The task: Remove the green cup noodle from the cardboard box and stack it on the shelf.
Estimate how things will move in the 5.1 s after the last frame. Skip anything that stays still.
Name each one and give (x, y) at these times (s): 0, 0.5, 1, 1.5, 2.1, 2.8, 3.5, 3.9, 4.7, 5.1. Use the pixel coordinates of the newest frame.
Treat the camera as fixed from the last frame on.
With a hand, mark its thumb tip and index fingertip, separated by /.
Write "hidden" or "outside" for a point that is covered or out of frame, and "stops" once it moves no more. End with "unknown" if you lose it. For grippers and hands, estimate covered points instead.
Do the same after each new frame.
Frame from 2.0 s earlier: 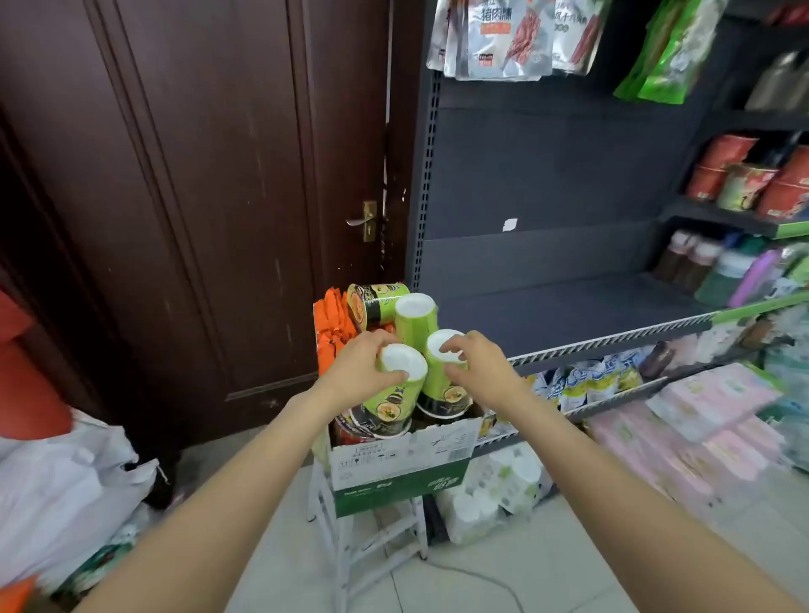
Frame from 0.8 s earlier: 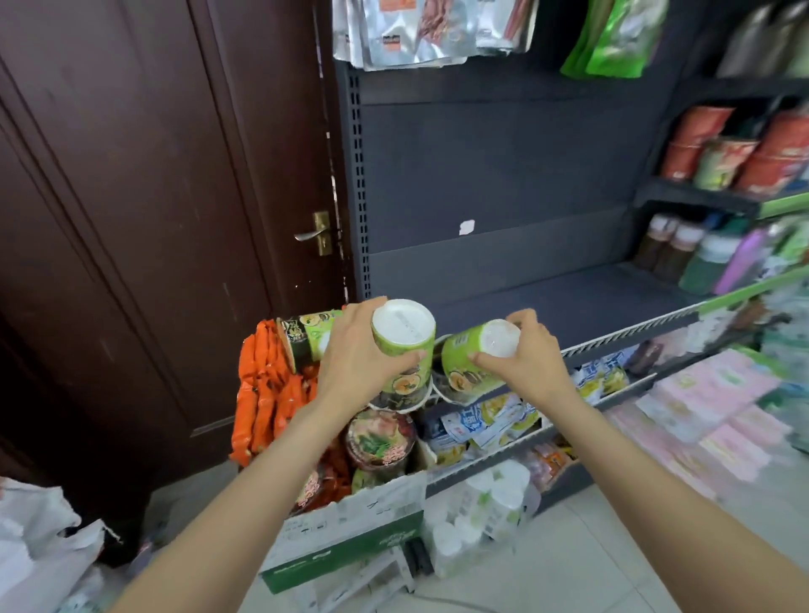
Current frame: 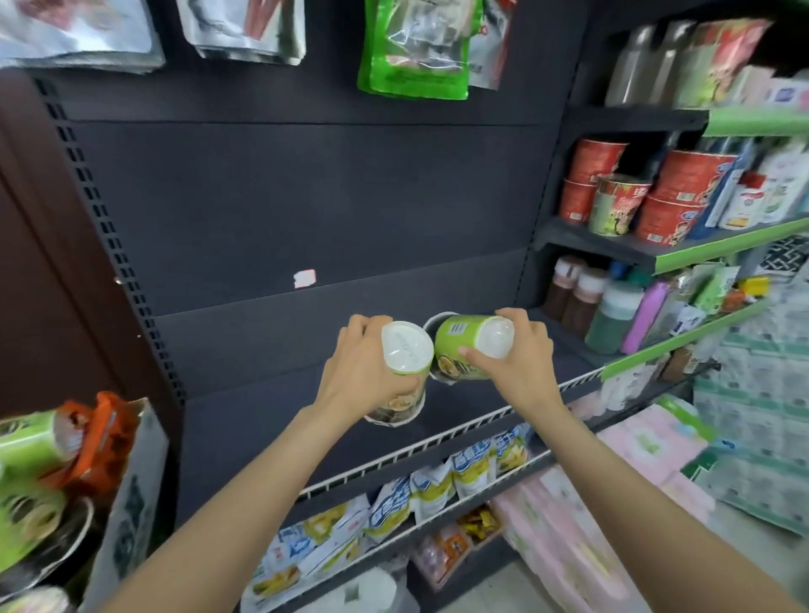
green cup noodle: (402, 370) (462, 296) (491, 290) (500, 291) (500, 297) (503, 282) (525, 248) (527, 265) stops
green cup noodle: (468, 345) (506, 278) (517, 271) (522, 287) (513, 311) (515, 300) (519, 306) stops
left hand: (418, 377)/(396, 322) (481, 288)/(462, 255) (507, 284)/(481, 260) (518, 285)/(495, 259) (518, 291)/(497, 268) (518, 278)/(495, 254) (528, 240)/(514, 226) (523, 250)/(509, 245) (480, 260)/(474, 257) (341, 363)/(332, 358)
right hand: (461, 350)/(493, 313) (506, 278)/(536, 263) (528, 280)/(540, 242) (526, 276)/(539, 242) (521, 308)/(529, 290) (520, 280)/(515, 285) (537, 238)/(534, 232) (537, 259)/(532, 254) (497, 262)/(486, 255) (369, 344)/(354, 340)

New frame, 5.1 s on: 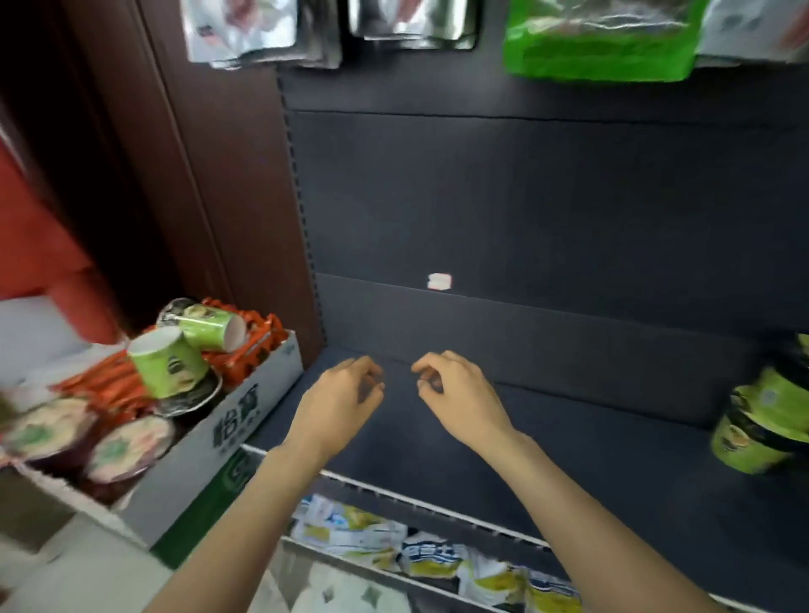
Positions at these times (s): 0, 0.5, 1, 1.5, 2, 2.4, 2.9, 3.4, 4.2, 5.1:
green cup noodle: (171, 367) (171, 367) (164, 364) (97, 300) (103, 294) (158, 288) (430, 367) (732, 412) outside outside
green cup noodle: (206, 326) (206, 326) (206, 326) (206, 327) (222, 329) (281, 326) (547, 442) outside outside outside
left hand: (382, 381)/(381, 372) (144, 370)/(153, 363) (156, 359)/(160, 320) (95, 287)/(93, 264) (108, 297)/(106, 258) (169, 295)/(170, 250) (450, 382)/(444, 307) (764, 427)/(734, 346) outside/(783, 395) outside
right hand: (421, 376)/(411, 365) (203, 379)/(200, 365) (158, 357)/(186, 329) (155, 312)/(171, 292) (169, 334)/(192, 287) (214, 317)/(258, 275) (490, 424)/(548, 378) (782, 489)/outside outside outside

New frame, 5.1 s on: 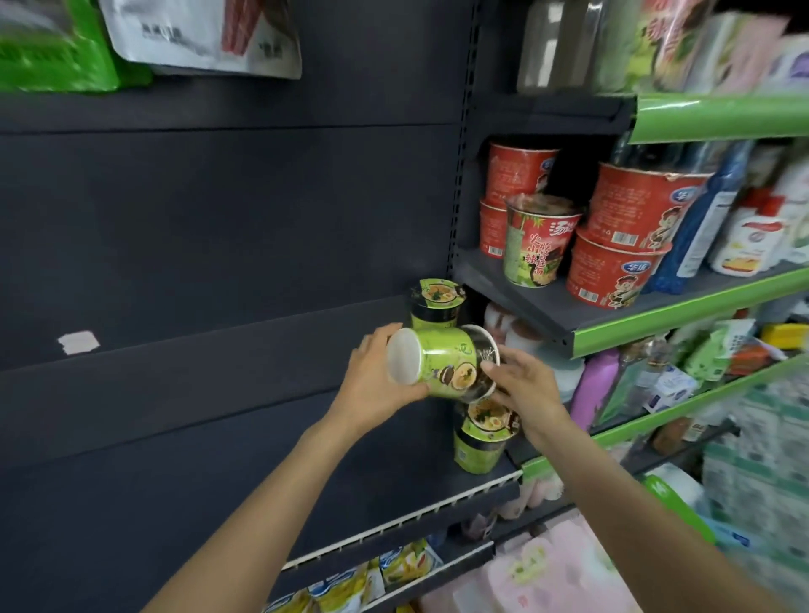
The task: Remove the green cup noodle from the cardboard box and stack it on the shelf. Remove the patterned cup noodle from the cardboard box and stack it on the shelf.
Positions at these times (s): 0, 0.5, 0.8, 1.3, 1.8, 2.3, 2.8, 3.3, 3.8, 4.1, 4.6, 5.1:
green cup noodle: (442, 361) (480, 365) (497, 376) (490, 381) (501, 380) stops
left hand: (432, 385)/(405, 324) (474, 354)/(463, 327) (478, 341)/(468, 340) (470, 357)/(457, 345) (344, 386)/(341, 373) outside outside outside outside outside outside outside
right hand: (482, 365)/(483, 352) (499, 353)/(495, 328) (509, 379)/(494, 360) (495, 383)/(486, 362) (382, 387)/(367, 371) outside outside outside outside outside outside outside

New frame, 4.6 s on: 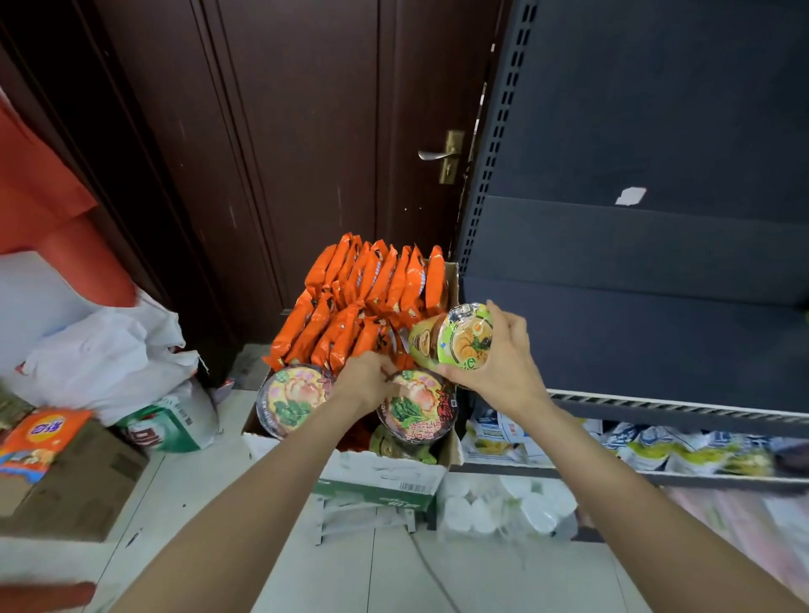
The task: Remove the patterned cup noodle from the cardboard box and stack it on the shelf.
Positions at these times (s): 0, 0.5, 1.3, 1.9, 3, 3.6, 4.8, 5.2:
green cup noodle: (460, 339) (484, 332) outside outside (794, 304) stops
pink patterned cup noodle: (417, 407) (412, 375) (806, 361) outside outside outside stops
left hand: (407, 390)/(391, 371) (396, 344)/(390, 336) (806, 313)/(802, 303) outside outside outside (758, 245)/(740, 239) (566, 316)/(552, 310)
right hand: (434, 365)/(487, 296) (456, 360)/(507, 281) outside outside outside outside (801, 240)/(777, 233) (604, 310)/(585, 300)

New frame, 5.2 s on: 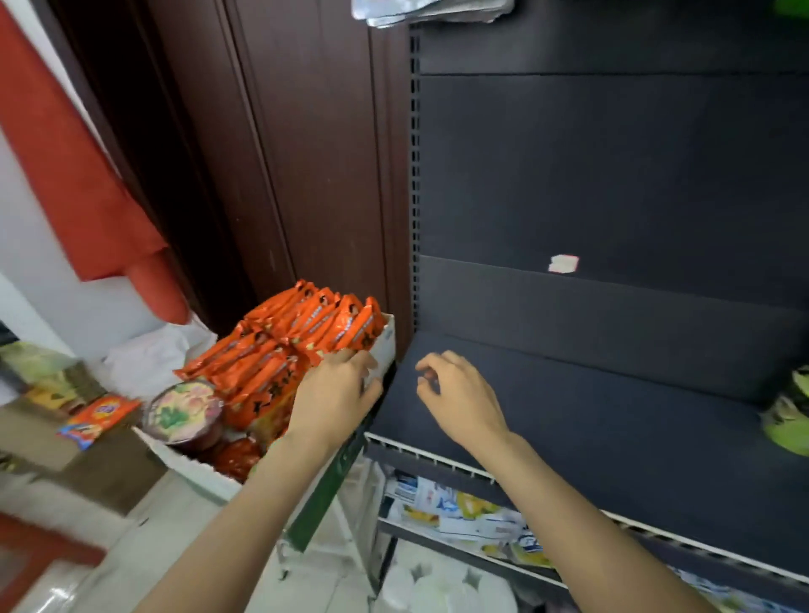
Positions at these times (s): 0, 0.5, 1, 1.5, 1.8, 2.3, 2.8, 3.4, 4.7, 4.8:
pink patterned cup noodle: (183, 415) (183, 404) (173, 410) (147, 394) (170, 352) (533, 405) outside outside hidden hidden
left hand: (377, 371)/(375, 363) (196, 400)/(196, 382) (170, 412)/(173, 384) (139, 375)/(146, 368) (166, 327)/(177, 311) (523, 378)/(520, 336) outside/(791, 389) outside (310, 410)/(311, 402) (286, 401)/(289, 394)
right hand: (421, 371)/(415, 359) (246, 383)/(252, 361) (187, 425)/(217, 370) (139, 434)/(191, 357) (149, 394)/(220, 319) (551, 430)/(567, 391) outside outside (361, 405)/(362, 381) (338, 398)/(338, 377)

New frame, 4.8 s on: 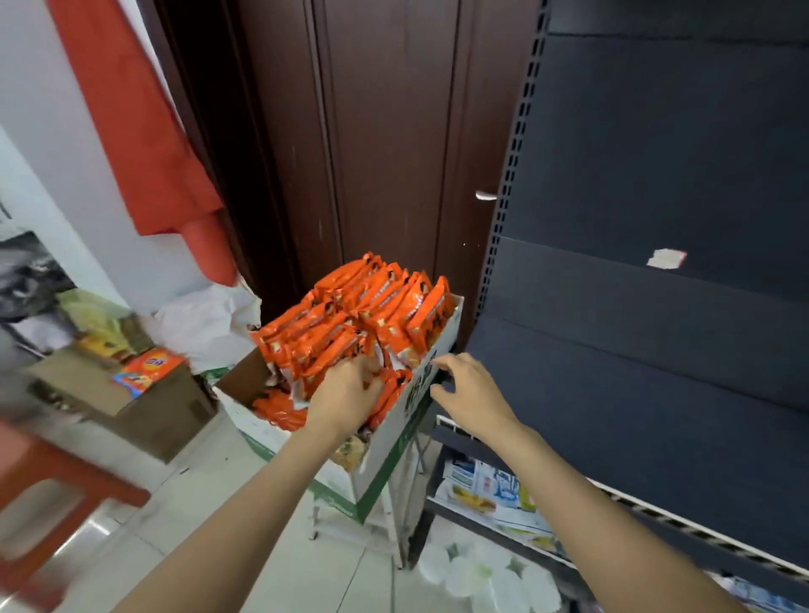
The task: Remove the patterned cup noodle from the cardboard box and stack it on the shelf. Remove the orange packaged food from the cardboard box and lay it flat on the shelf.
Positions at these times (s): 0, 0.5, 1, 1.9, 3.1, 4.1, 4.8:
orange noodle packet: (410, 310) (410, 310) (402, 308) (537, 301) (773, 323) (792, 362) outside
orange noodle packet: (431, 313) (431, 313) (429, 313) (597, 324) outside outside hidden
left hand: (376, 377)/(376, 370) (389, 330)/(386, 299) (392, 302)/(392, 299) (571, 257)/(575, 252) (789, 279)/(803, 282) outside outside
right hand: (430, 380)/(427, 357) (418, 332)/(415, 291) (423, 305)/(417, 299) (636, 275)/(633, 261) outside outside outside

